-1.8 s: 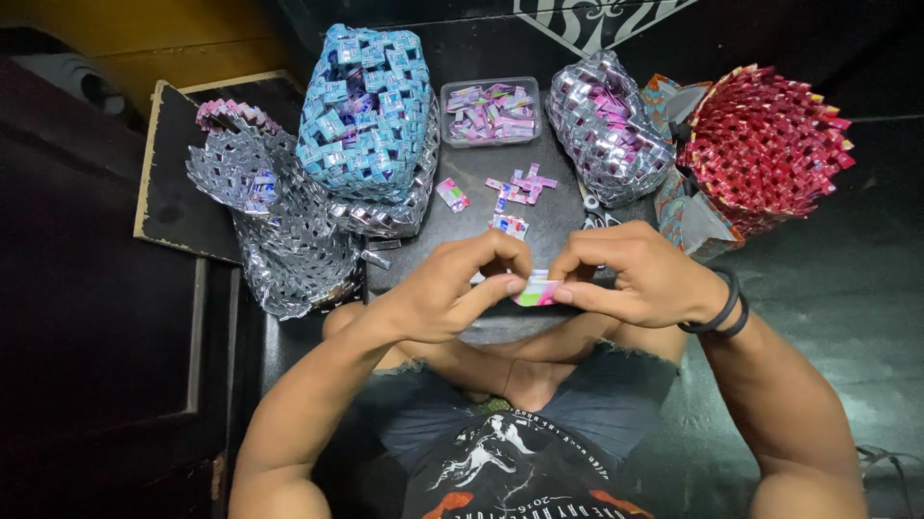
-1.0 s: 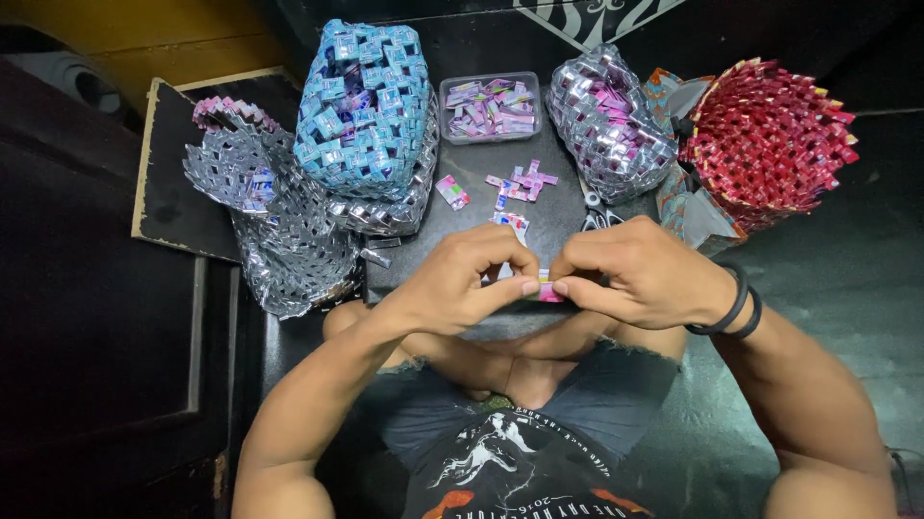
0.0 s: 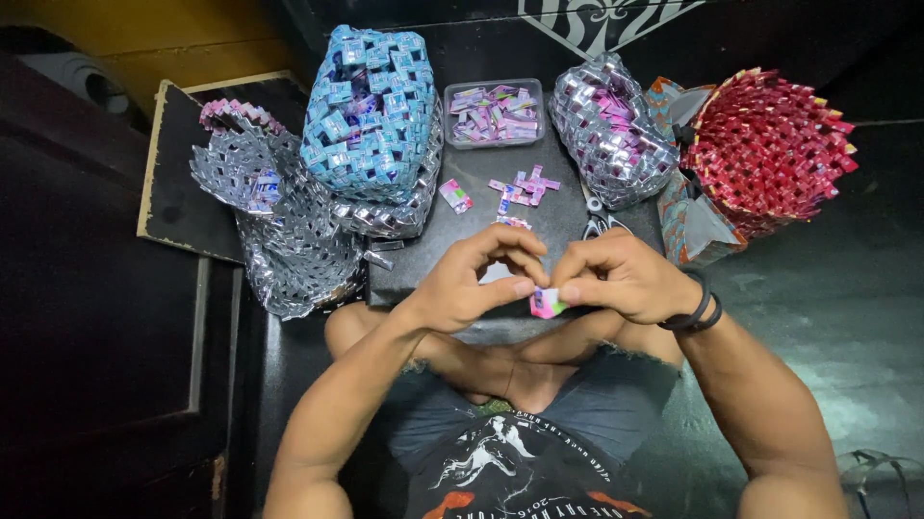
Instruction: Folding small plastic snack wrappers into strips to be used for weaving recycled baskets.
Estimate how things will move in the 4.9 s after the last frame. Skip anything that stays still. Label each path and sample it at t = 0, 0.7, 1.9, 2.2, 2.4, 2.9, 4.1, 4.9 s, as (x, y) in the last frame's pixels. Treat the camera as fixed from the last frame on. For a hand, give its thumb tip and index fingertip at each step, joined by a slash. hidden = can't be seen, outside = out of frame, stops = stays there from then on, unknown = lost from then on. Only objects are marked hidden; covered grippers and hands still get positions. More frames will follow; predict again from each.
small pink, white and green snack wrapper: (546, 301) (541, 294) (544, 303) (535, 257) (529, 245) (532, 252) (528, 256) (526, 260)
left hand: (534, 290)/(543, 250) (537, 285)/(538, 282) (529, 301)/(529, 300) (530, 266)/(528, 256) (522, 253)/(520, 225) (514, 251)/(520, 238) (512, 253)/(517, 243) (510, 255)/(518, 246)
right hand: (561, 290)/(560, 299) (556, 290)/(548, 287) (563, 294)/(569, 306) (556, 261)/(555, 250) (552, 253)/(555, 233) (542, 255)/(545, 235) (547, 256)/(546, 249) (539, 250)/(538, 254)

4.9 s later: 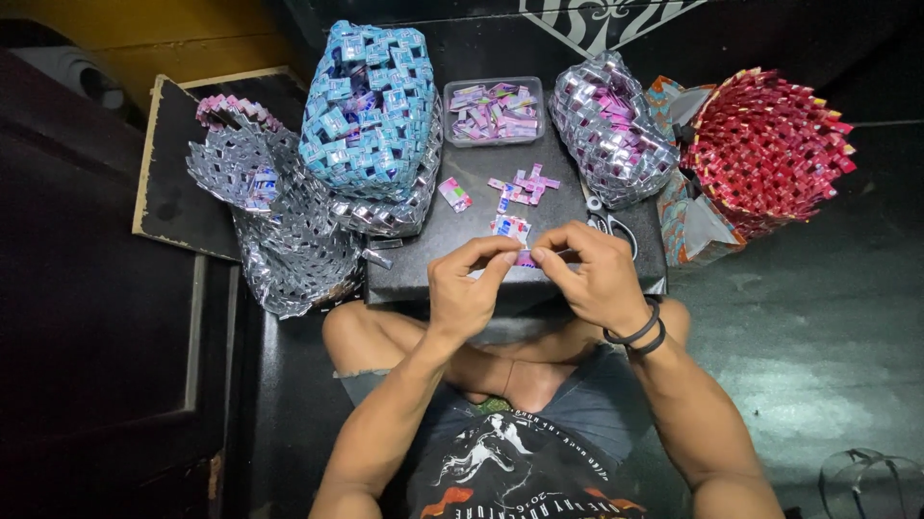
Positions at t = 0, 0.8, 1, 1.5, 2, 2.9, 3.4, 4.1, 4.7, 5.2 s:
small pink, white and green snack wrapper: (525, 258) (527, 249) (529, 250) (532, 250) (533, 248) (543, 250) (542, 248) (552, 255) (556, 260) (548, 254)
left hand: (510, 253)/(518, 245) (514, 247)/(517, 238) (522, 247)/(523, 245) (527, 259)/(524, 254) (527, 260)/(523, 255) (538, 272)/(538, 249) (536, 264)/(535, 256) (544, 267)/(545, 268) (545, 274)/(546, 270) (546, 274)/(544, 267)
right hand: (539, 248)/(538, 252) (541, 251)/(550, 234) (532, 255)/(547, 244) (534, 253)/(541, 249) (538, 255)/(541, 256) (551, 258)/(549, 253) (546, 260)/(548, 256) (561, 270)/(559, 267) (561, 272)/(562, 266) (552, 271)/(560, 262)

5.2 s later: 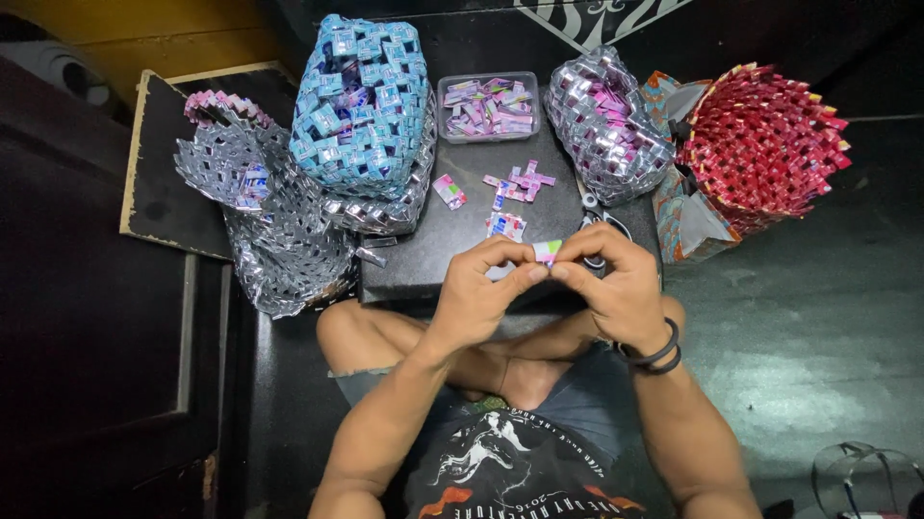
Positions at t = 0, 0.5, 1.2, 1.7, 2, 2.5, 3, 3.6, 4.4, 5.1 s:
left hand: (545, 273)/(543, 265) (547, 279)/(549, 280) (527, 257)/(535, 250) (536, 261)/(538, 255) (536, 263)/(540, 262) (534, 266)/(537, 260) (536, 273)/(539, 266) (534, 262)/(537, 255) (529, 249)/(536, 227) (529, 263)/(531, 254)
right hand: (551, 269)/(559, 260) (552, 278)/(562, 277) (545, 267)/(548, 262) (553, 254)/(552, 253) (552, 258)/(550, 260) (548, 261)/(550, 258) (544, 272)/(552, 262) (541, 261)/(548, 258) (557, 248)/(556, 249) (548, 257)/(544, 257)

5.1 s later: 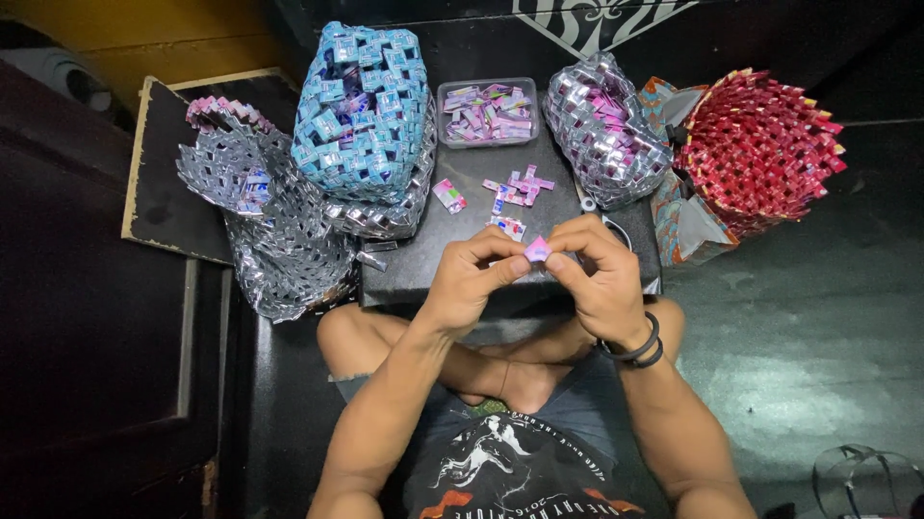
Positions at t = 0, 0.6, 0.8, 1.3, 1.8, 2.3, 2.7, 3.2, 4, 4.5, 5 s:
small pink, white and green snack wrapper: (537, 251) (540, 271) (537, 258) (536, 249) (535, 248) (540, 249) (525, 253) (531, 256) (533, 265) (525, 265) (521, 254)
left hand: (528, 262)/(530, 253) (532, 279)/(523, 276) (530, 268)/(530, 241) (524, 257)/(520, 245) (529, 256)/(525, 240) (524, 255)/(518, 243) (529, 259)/(527, 246) (524, 255)/(526, 248) (524, 268)/(527, 261) (512, 267)/(514, 258) (521, 270)/(513, 239)
right hand: (547, 256)/(543, 256) (551, 281)/(558, 281) (555, 269)/(558, 265) (546, 254)/(542, 239) (549, 252)/(541, 240) (544, 255)/(544, 241) (546, 256)/(544, 249) (547, 254)/(543, 253) (543, 264)/(538, 258) (545, 265)/(540, 261) (540, 260)/(539, 252)

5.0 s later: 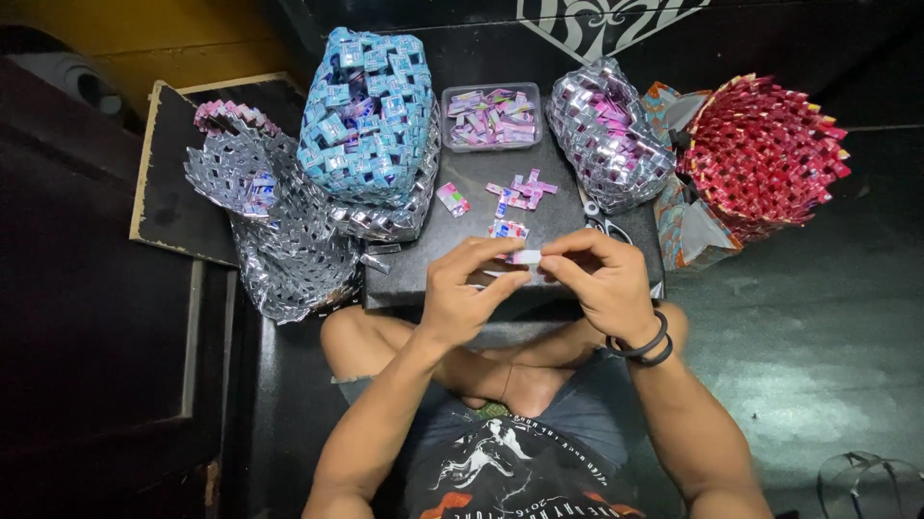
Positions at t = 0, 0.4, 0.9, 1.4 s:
small pink, white and green snack wrapper: (525, 257) (530, 258) (518, 260) (511, 244)
left hand: (525, 272)/(517, 241) (524, 260)/(524, 249) (505, 259)/(507, 252) (490, 247)/(495, 237)
right hand: (544, 262)/(543, 254) (538, 266)/(538, 256) (533, 262)/(529, 258) (534, 249)/(528, 242)

